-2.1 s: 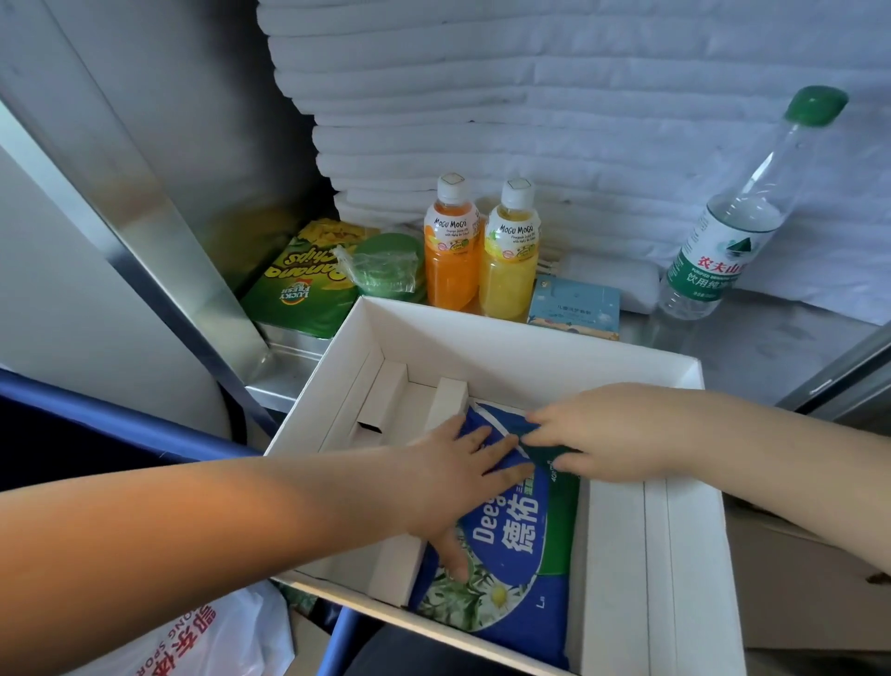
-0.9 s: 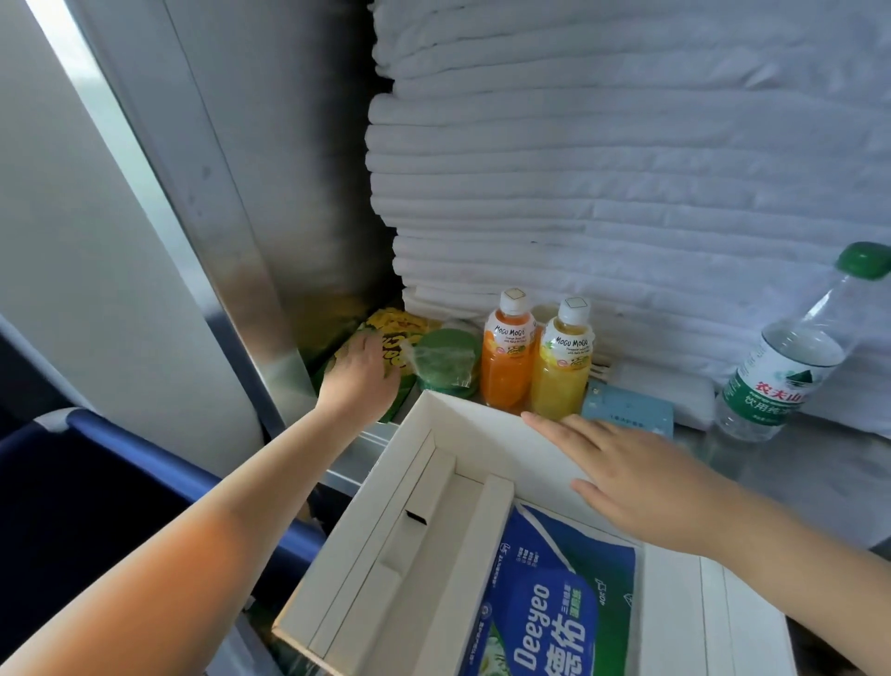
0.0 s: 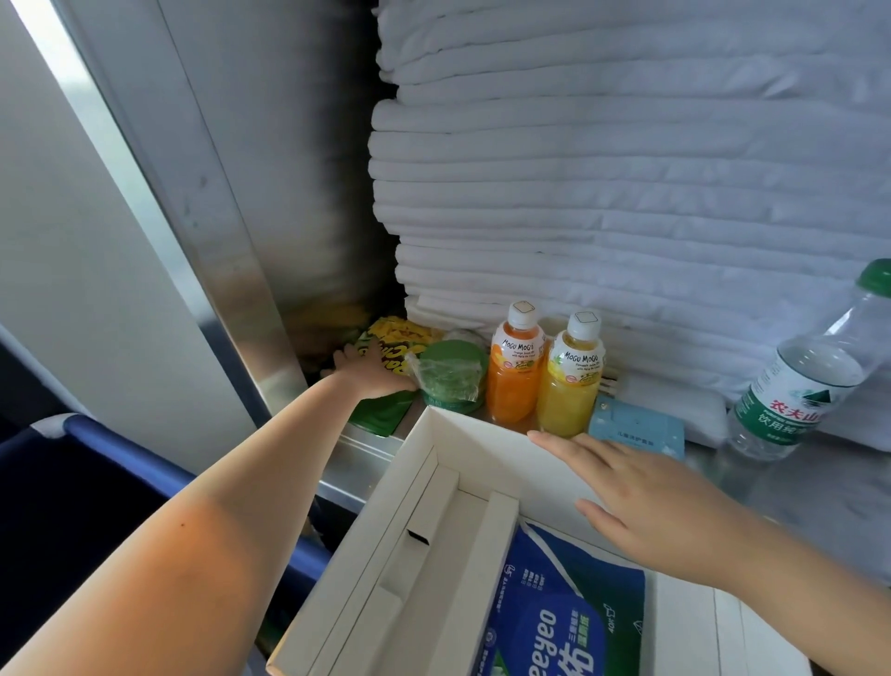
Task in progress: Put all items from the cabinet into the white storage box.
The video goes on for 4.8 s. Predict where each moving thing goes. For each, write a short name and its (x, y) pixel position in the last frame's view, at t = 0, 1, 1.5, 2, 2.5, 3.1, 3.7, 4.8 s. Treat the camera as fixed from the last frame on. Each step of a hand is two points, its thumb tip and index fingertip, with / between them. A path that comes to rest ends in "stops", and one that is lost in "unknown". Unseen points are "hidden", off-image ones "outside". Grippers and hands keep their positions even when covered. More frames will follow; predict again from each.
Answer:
green and yellow banana chips bag: (384, 365) (374, 363) (369, 359) (376, 344) (393, 311) (474, 457) (506, 528) (564, 651)
left hand: (419, 383)/(373, 335) (416, 380)/(389, 342) (397, 369)/(400, 347) (378, 356)/(389, 314) (404, 341)/(421, 281) (497, 514)/(541, 443) (535, 611)/(592, 540) outside/(551, 539)
right hand: (561, 498)/(539, 422) (561, 498)/(541, 425) (562, 500)/(540, 425) (560, 498)/(540, 425) (557, 497)/(539, 422) (557, 516)/(535, 419) (610, 598)/(551, 505) (676, 584)/(577, 578)

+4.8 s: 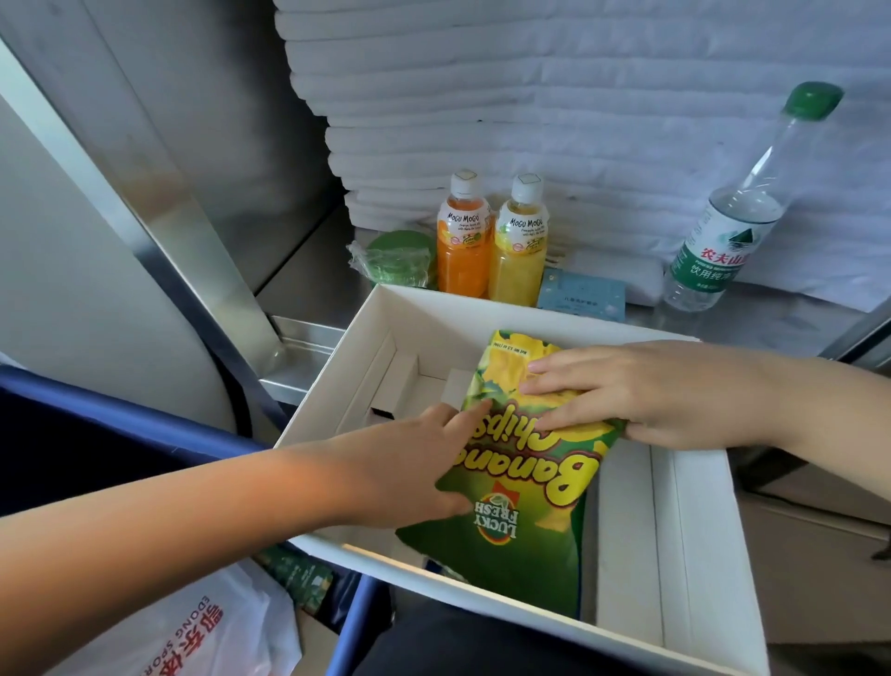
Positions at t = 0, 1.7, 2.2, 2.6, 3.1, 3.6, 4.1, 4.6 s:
green and yellow banana chips bag: (518, 467) hidden hidden hidden (520, 500) stops

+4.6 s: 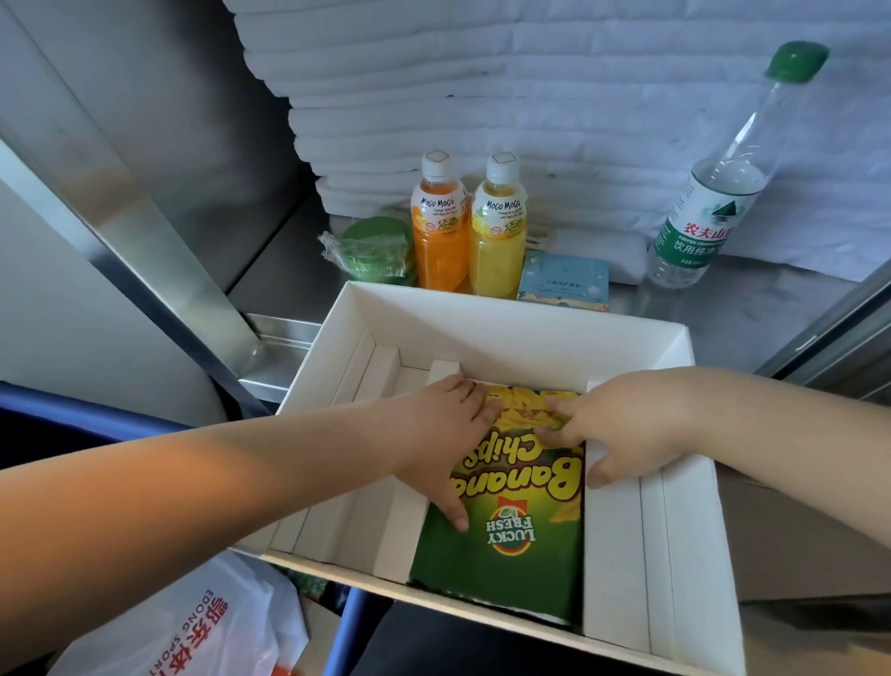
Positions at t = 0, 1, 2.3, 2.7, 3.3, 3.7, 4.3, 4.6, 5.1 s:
small light blue carton: (564, 282) (552, 275) (599, 230) (585, 282) (567, 343) (517, 403) (497, 394) stops
left hand: (476, 517)/(507, 385) (473, 368)/(504, 283) (474, 365)/(505, 281) (484, 360)/(508, 279) (526, 392)/(535, 267) (502, 434)/(499, 347) (473, 482)/(500, 402) (474, 488)/(500, 408) (444, 263)/(442, 173)
right hand: (582, 477)/(526, 433) (525, 299)/(536, 257) (600, 273)/(621, 181) (578, 325)/(593, 242) (559, 402)/(561, 314) (523, 437)/(521, 382) (552, 443)/(506, 405) (558, 441)/(507, 410) (511, 244)/(502, 170)

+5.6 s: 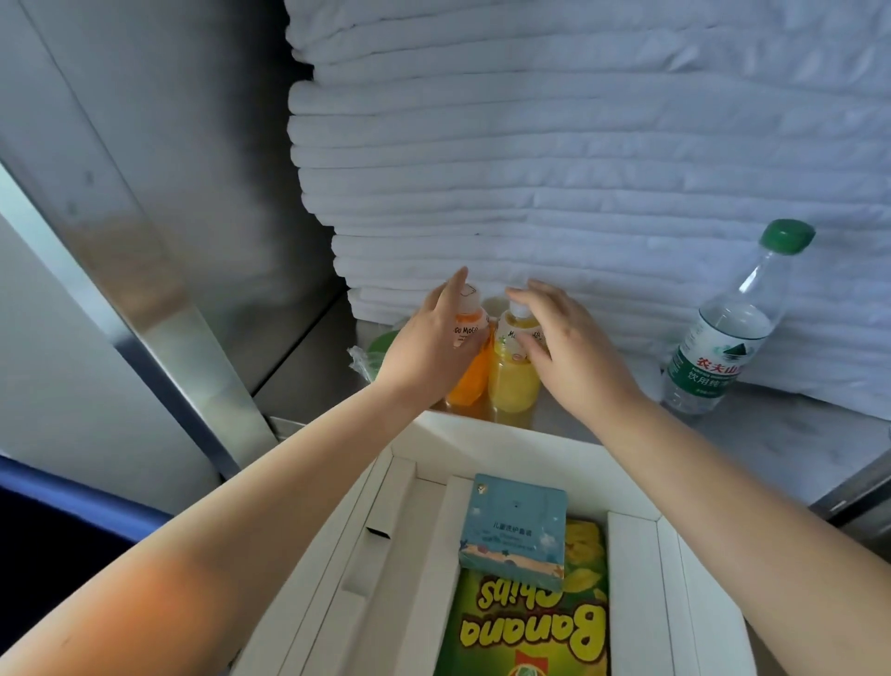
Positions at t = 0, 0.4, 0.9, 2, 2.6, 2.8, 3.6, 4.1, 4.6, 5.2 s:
orange Mogu Mogu drink bottle: (469, 348) (476, 357) (492, 366) (555, 363) (564, 366) stops
yellow Mogu Mogu drink bottle: (517, 357) (542, 361) (632, 389) (643, 376) stops
green jar in clear plastic wrap: (379, 354) (379, 354) (379, 354) (379, 354) (379, 354) (410, 360) (330, 371) (330, 362) stops
small translucent blue bottle: hidden hidden hidden (467, 334) (467, 334) (467, 334) (451, 337) (449, 336) (447, 340) (440, 354)
pale green earbud case with black ring: hidden hidden hidden hidden hidden hidden (410, 335) (420, 337) (423, 339) (425, 355)
left hand: (485, 325)/(462, 260) (487, 320)/(479, 275) (505, 337)/(500, 286) (519, 360)/(481, 283) (437, 318)/(425, 273) (441, 358)/(424, 323) (381, 358)/(377, 318) (415, 352)/(416, 317) (420, 341)/(416, 320) (427, 367)/(422, 333)
right hand: (519, 337)/(512, 293) (558, 321)/(547, 293) (654, 339)/(651, 307) (543, 315)/(548, 282) (511, 331)/(497, 313) (495, 343)/(473, 320) (468, 318)/(454, 305) (477, 327)/(449, 311) (474, 329)/(448, 317) (456, 334)/(439, 328)

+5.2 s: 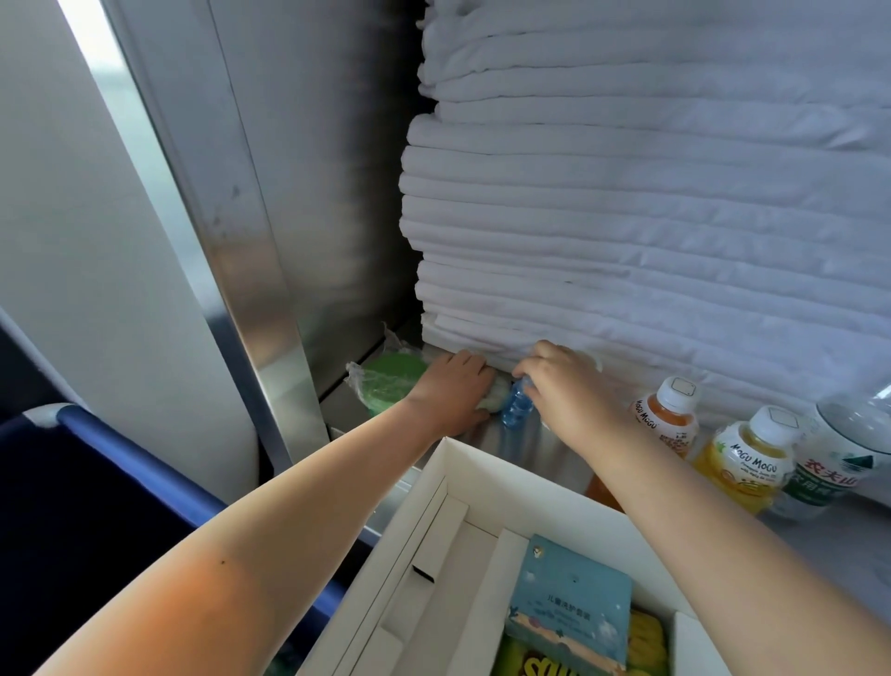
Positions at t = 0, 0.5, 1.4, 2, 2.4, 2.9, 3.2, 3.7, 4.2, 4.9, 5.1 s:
small translucent blue bottle: (518, 401) (531, 376) (483, 608) (434, 655) outside stops
pale green earbud case with black ring: (491, 392) (475, 362) (421, 531) (407, 512) (407, 516) (411, 518) (418, 523) (441, 551) (461, 585) (456, 602) (455, 604)
left hand: (492, 406)/(491, 369) (480, 389)/(469, 327) (448, 573)/(422, 478) (443, 548)/(395, 465) (442, 550)/(394, 470) (443, 556)/(396, 472) (439, 561)/(402, 478) (453, 598)/(428, 508) (476, 605)/(486, 507) (424, 602)/(453, 540) (431, 598)/(458, 555)
right hand: (531, 379)/(513, 369) (546, 345)/(528, 322) (488, 522)/(497, 510) (452, 590)/(458, 577) (430, 647)/(412, 635) (468, 516)/(449, 468) (448, 509)/(419, 484) (477, 510)/(460, 513) (485, 529)/(471, 538) (490, 529)/(480, 543) (488, 529)/(479, 541)

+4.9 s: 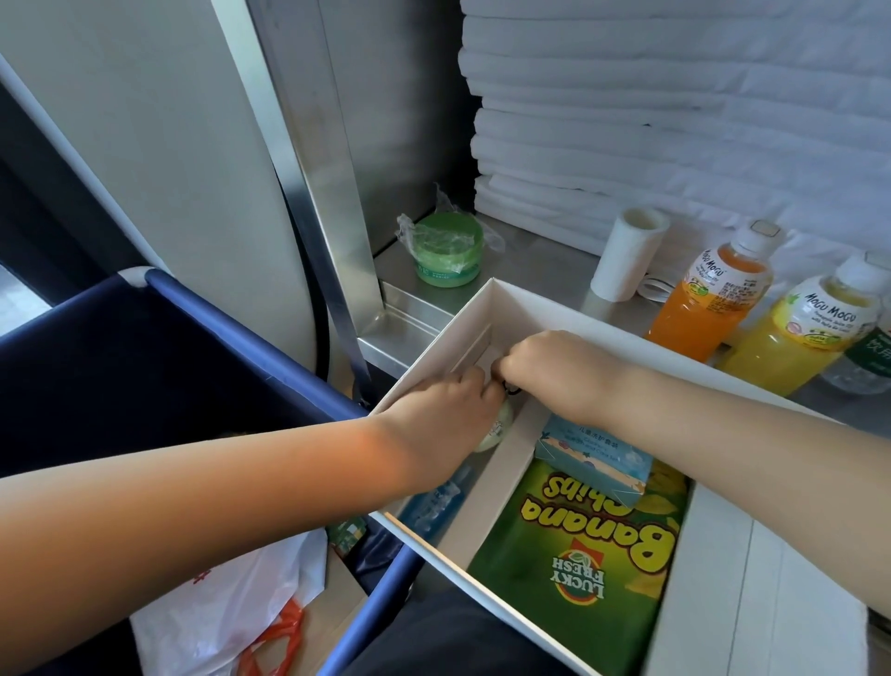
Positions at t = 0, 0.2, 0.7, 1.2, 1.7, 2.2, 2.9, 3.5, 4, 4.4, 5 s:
clear water bottle with green cap: (869, 355) (869, 355) (869, 355) (869, 355) (869, 355) (869, 355) outside outside outside (814, 237) (707, 346)
left hand: (463, 422)/(493, 376) (470, 420)/(497, 389) (486, 449)/(515, 376) (536, 352)/(561, 276) (538, 349)/(564, 270) (533, 346)/(563, 267) (504, 405)/(540, 312) (546, 349)/(573, 256) (543, 363)/(578, 267) (540, 348)/(560, 266) (548, 324)/(565, 230)
right hand: (530, 372)/(519, 383) (528, 373)/(518, 383) (523, 380)/(510, 386) (649, 407)/(634, 317) (682, 411)/(675, 322) (674, 412)/(654, 331) outside outside outside (781, 232)/(852, 126) (626, 366)/(642, 245)

